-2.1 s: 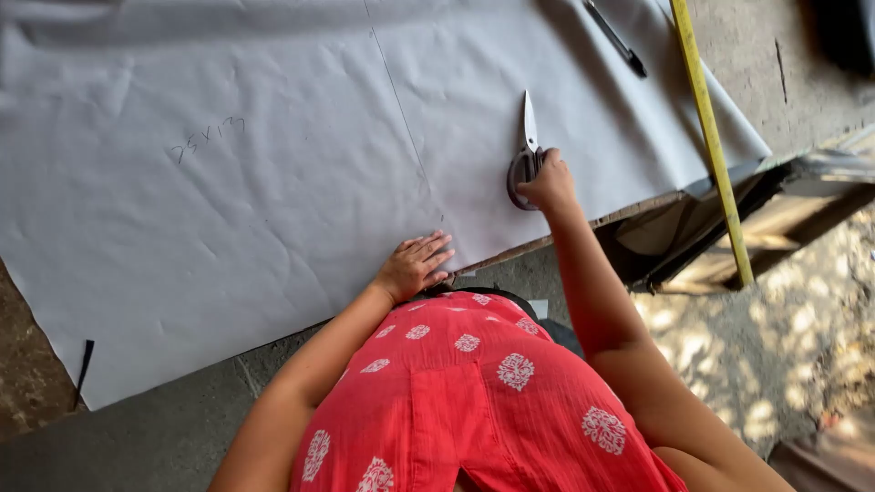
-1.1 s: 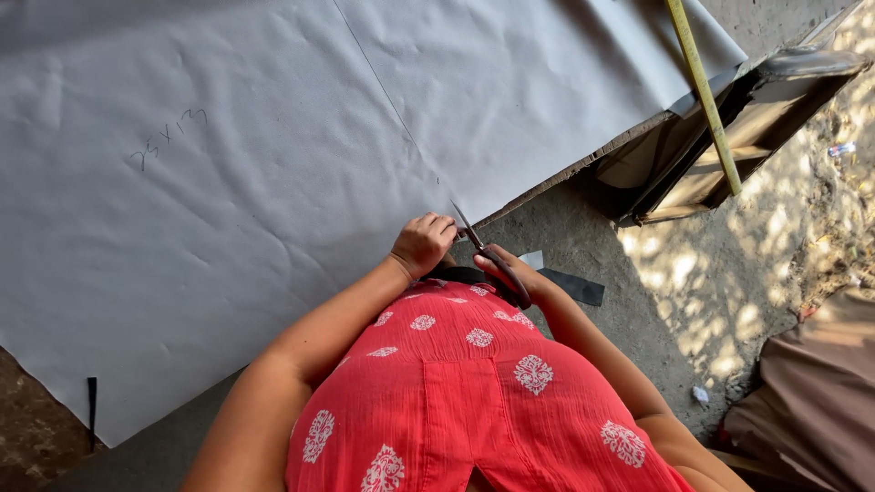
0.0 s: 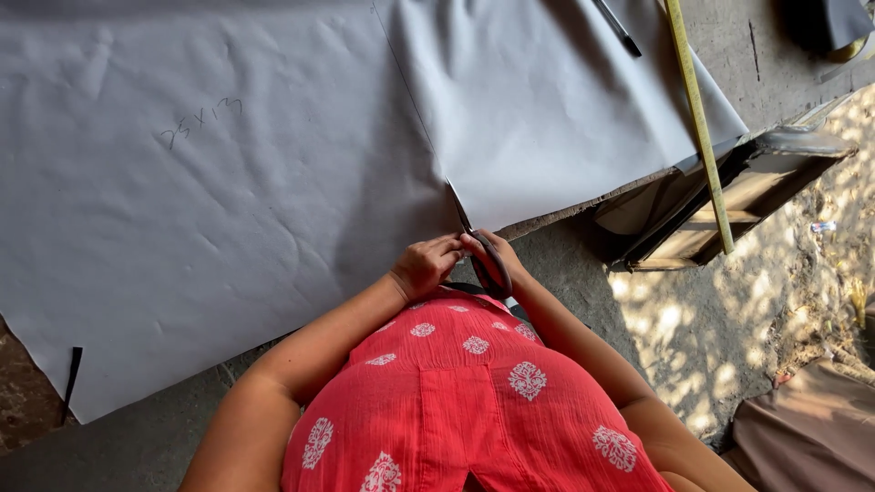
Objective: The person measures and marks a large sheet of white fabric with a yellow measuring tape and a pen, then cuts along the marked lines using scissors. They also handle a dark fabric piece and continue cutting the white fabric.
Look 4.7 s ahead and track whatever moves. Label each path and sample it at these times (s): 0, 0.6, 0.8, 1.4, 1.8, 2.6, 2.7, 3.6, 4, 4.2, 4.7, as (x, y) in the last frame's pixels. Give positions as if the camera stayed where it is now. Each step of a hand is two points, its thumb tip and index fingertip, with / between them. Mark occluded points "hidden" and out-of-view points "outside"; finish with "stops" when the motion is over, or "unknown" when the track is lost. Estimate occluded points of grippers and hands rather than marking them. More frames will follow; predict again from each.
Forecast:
scissors with dark handles: (477, 243) (456, 197) (450, 181) (437, 146) (428, 121) (402, 55) (402, 55) outside outside outside outside
large white fabric sheet: (342, 150) (332, 149) (327, 148) (324, 129) (322, 111) (305, 53) (303, 49) (292, 16) (291, 7) (305, 10) (313, 41)
left hand: (462, 253)/(459, 257) (456, 261)/(454, 263) (454, 266)/(453, 267) (436, 239)/(436, 234) (437, 227)/(427, 190) (412, 243)/(407, 197) (405, 240)/(398, 196) (389, 245)/(384, 206) (381, 256)/(386, 210) (384, 255)/(398, 247) (406, 286)/(420, 290)
right hand: (461, 235)/(463, 245) (443, 186)/(453, 203) (428, 170)/(443, 188) (408, 121)/(424, 148) (403, 96)/(418, 121) (369, 30)/(387, 67) (374, 22)/(391, 60) outside outside outside outside

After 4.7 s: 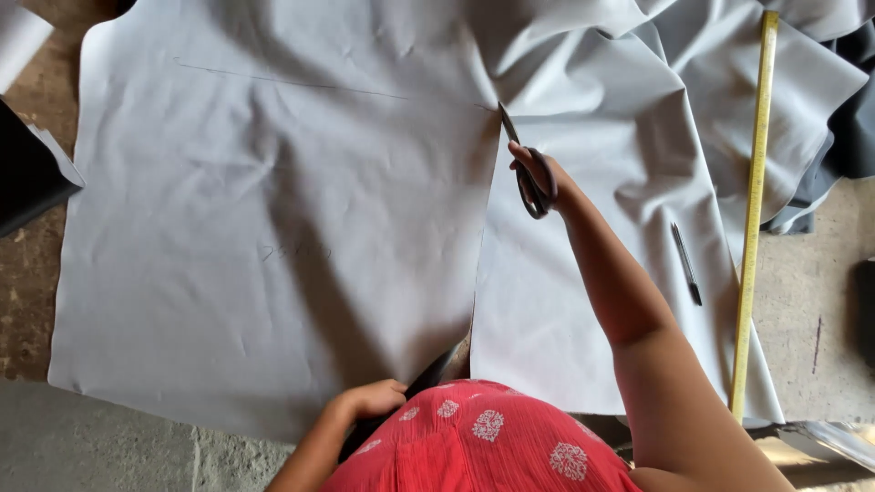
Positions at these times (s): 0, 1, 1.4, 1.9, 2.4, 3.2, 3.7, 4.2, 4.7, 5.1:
scissors with dark handles: (526, 167) (534, 159) (535, 174) (511, 207) (491, 210) (438, 210) (409, 204) (374, 196) (375, 195) (365, 199)
large white fabric sheet: (437, 178) (439, 172) (434, 173) (426, 191) (419, 178) (418, 185) (411, 166) (408, 157) (425, 151) (443, 156)
left hand: (405, 406)/(415, 414) (495, 261)/(468, 243) (470, 268)/(466, 267) (465, 301)/(462, 300) (460, 312)/(455, 312) (464, 315)/(460, 309) (465, 316)/(462, 310) (471, 317)/(468, 310) (389, 239)/(375, 200) (387, 241)/(374, 199)
right hand: (510, 143)/(512, 172) (514, 170)/(524, 176) (516, 193)/(522, 183) (491, 226)/(502, 215) (474, 228)/(483, 215) (419, 224)/(431, 209) (391, 225)/(408, 213) (353, 215)/(374, 208) (359, 211)/(378, 204) (352, 214)/(362, 202)

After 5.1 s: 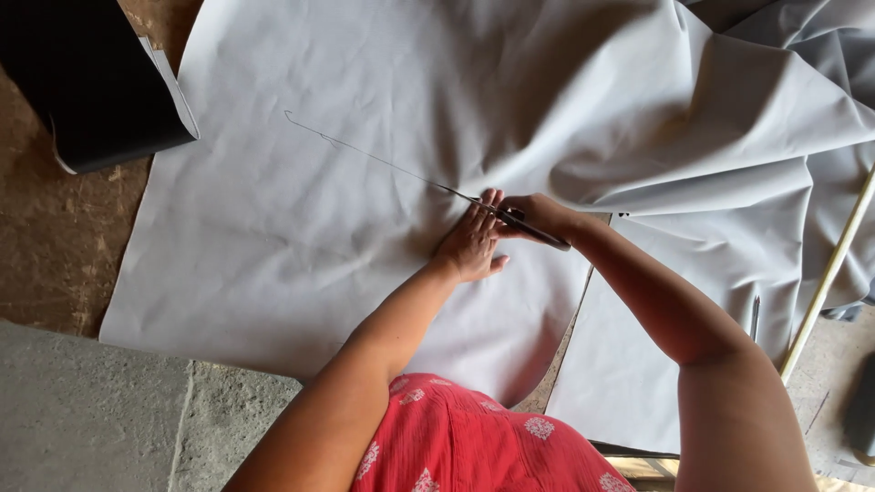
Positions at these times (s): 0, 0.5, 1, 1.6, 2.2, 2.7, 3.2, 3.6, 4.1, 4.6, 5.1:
scissors with dark handles: (507, 219) (459, 200) (368, 166) (116, 54) (614, 287) (638, 320) stops
large white fabric sheet: (520, 150) (506, 143) (522, 120) (616, 118) stops
rectangular fabric panel, black with white back: hidden hidden hidden (284, 256) (331, 261) (444, 335) (475, 226) (467, 254) (454, 264) (465, 269) (465, 269)
rounded black fabric piece with white back: (98, 85) (98, 85) (98, 85) (98, 85) (98, 85) (98, 85) (98, 85) (98, 85) (104, 74) (464, 318) (493, 224)
left hand: (507, 261)/(500, 213) (508, 264)/(502, 222) (506, 263)/(505, 218) (513, 263)/(510, 231) (514, 252)/(516, 239) (407, 242)/(422, 219) (342, 9)/(332, 8) (367, 311)/(361, 295) (125, 140)/(62, 147) (414, 354)/(423, 334) (398, 234)/(391, 192)
right hand: (495, 234)/(498, 218) (437, 223)/(444, 202) (342, 189)/(350, 168) (27, 61)/(89, 68) (611, 299)/(629, 277) (628, 350)/(666, 351) (786, 189)/(796, 224) (613, 325)/(603, 308) (595, 348)/(610, 330) (484, 387)/(493, 296) (505, 274)/(513, 269)

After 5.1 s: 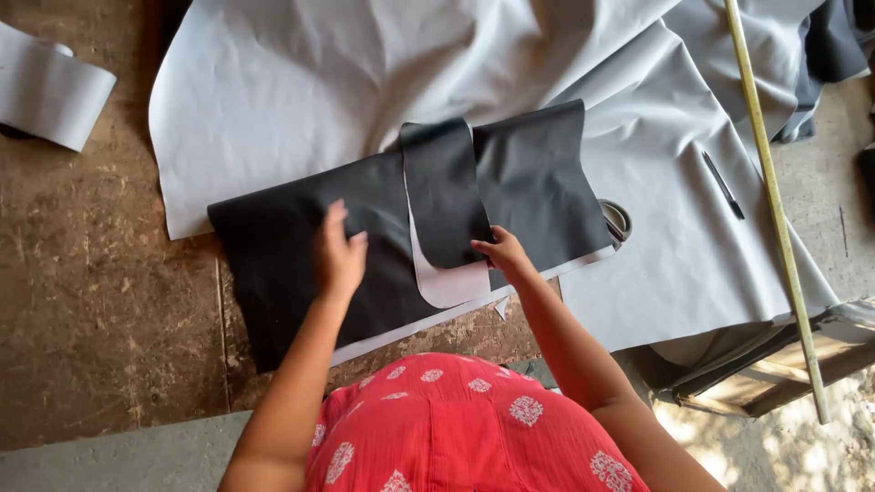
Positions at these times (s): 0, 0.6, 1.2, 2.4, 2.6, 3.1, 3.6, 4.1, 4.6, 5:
rectangular fabric panel, black with white back: (403, 232) (406, 239) (415, 233) (514, 241) (512, 240) (429, 115) outside outside outside hidden
rounded black fabric piece with white back: (446, 205) (456, 204) (451, 211) (512, 135) (502, 136) (431, 10) (213, 3) outside outside hidden
curled white fabric strip: (52, 90) (52, 90) (52, 90) (52, 90) (52, 90) (52, 90) (52, 90) outside (405, 216) (496, 271)
left hand: (355, 236)/(331, 203) (270, 299)/(223, 295) (284, 299)/(244, 302) (439, 230)/(405, 214) (460, 236)/(438, 226) (366, 89)/(358, 54) (69, 5)/outside (72, 114)/(40, 101) (397, 222)/(389, 209) (476, 271)/(471, 249)
right hand: (467, 235)/(476, 231) (504, 254)/(510, 254) (484, 282)/(510, 252) (485, 331)/(486, 312) (490, 331)/(493, 320) (489, 285)/(509, 258) (480, 287)/(495, 258) (484, 278)/(501, 250) (495, 245)/(500, 223) (546, 285)/(531, 244)

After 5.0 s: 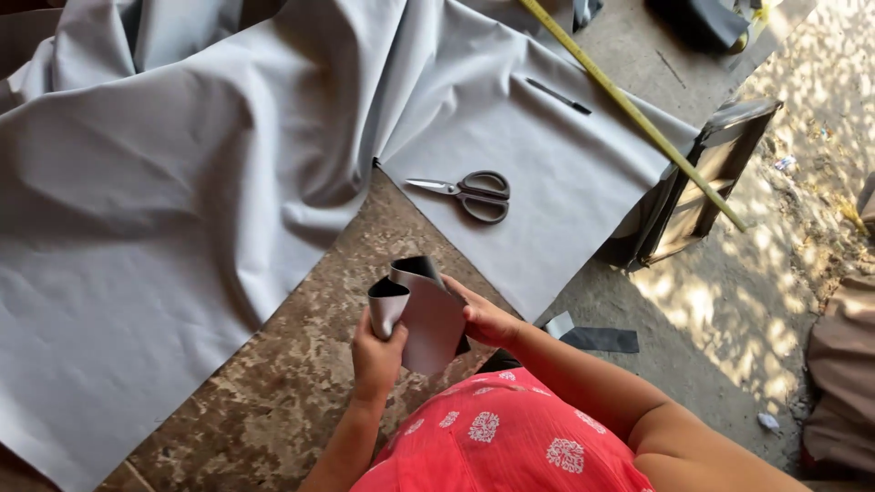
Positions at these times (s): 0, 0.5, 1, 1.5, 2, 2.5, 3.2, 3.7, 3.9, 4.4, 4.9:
scissors with dark handles: (466, 193) (466, 193) (466, 193) (466, 193) (466, 193) (466, 193) (440, 225) (401, 328) (417, 326) (433, 328) (433, 328)
black pen: (558, 96) (558, 96) (558, 96) (558, 96) (558, 96) (558, 96) (526, 137) (539, 131) (539, 132) (617, 144) (565, 156)
yellow measuring tape: (633, 112) (633, 112) (633, 112) (633, 112) (633, 112) (633, 112) (633, 112) (633, 112) (633, 112) (592, 53) (571, 191)
large white fabric sheet: (294, 137) (294, 137) (337, 137) (418, 142) (447, 159) stops
curled white fabric strip: (418, 314) (652, 119) (676, 37) stops
left hand: (402, 326)/(385, 308) (383, 186)/(376, 198) (369, 154)/(353, 183) (267, 183)/(273, 191) (444, 239)/(426, 235) (460, 275)/(438, 268) (438, 243)/(411, 226) (384, 347)/(361, 341) (407, 319)/(394, 304) (453, 278)/(432, 271) (442, 285)/(422, 284)
right hand: (460, 316)/(432, 272) (675, 111)/(680, 106) (593, 45)/(595, 49) outside (572, 86)/(574, 77) (532, 159)/(535, 140) (509, 135)/(513, 143) (528, 135)/(529, 143) (528, 120)/(533, 126) (625, 131)/(627, 116) (558, 156)/(550, 154)

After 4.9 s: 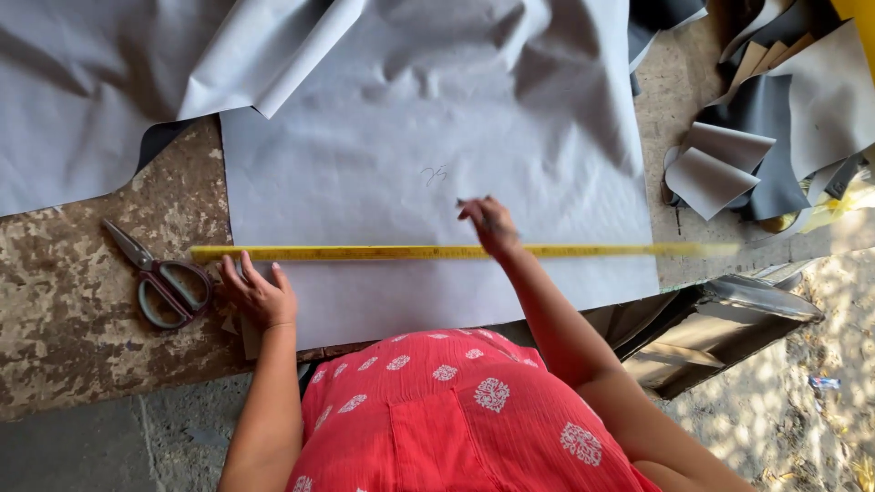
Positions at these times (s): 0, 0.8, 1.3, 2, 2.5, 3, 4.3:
black pen: (479, 215) (497, 187) (533, 276) (557, 301) (540, 302) (541, 287) (619, 291)
yellow measuring tape: (458, 251) (452, 235) (453, 264) (486, 292) (480, 306) (492, 281) (473, 271)
left hand: (273, 262)/(241, 248) (275, 262)/(248, 246) (254, 257)/(228, 239) (201, 274)/(195, 268) (214, 268)/(213, 258) (213, 263)/(200, 249) (210, 260)/(176, 249)
right hand: (463, 208)/(461, 202) (478, 174)/(474, 185) (517, 274)/(517, 257) (545, 303)/(537, 283) (526, 314)/(523, 284) (522, 286)/(527, 269) (589, 286)/(588, 289)

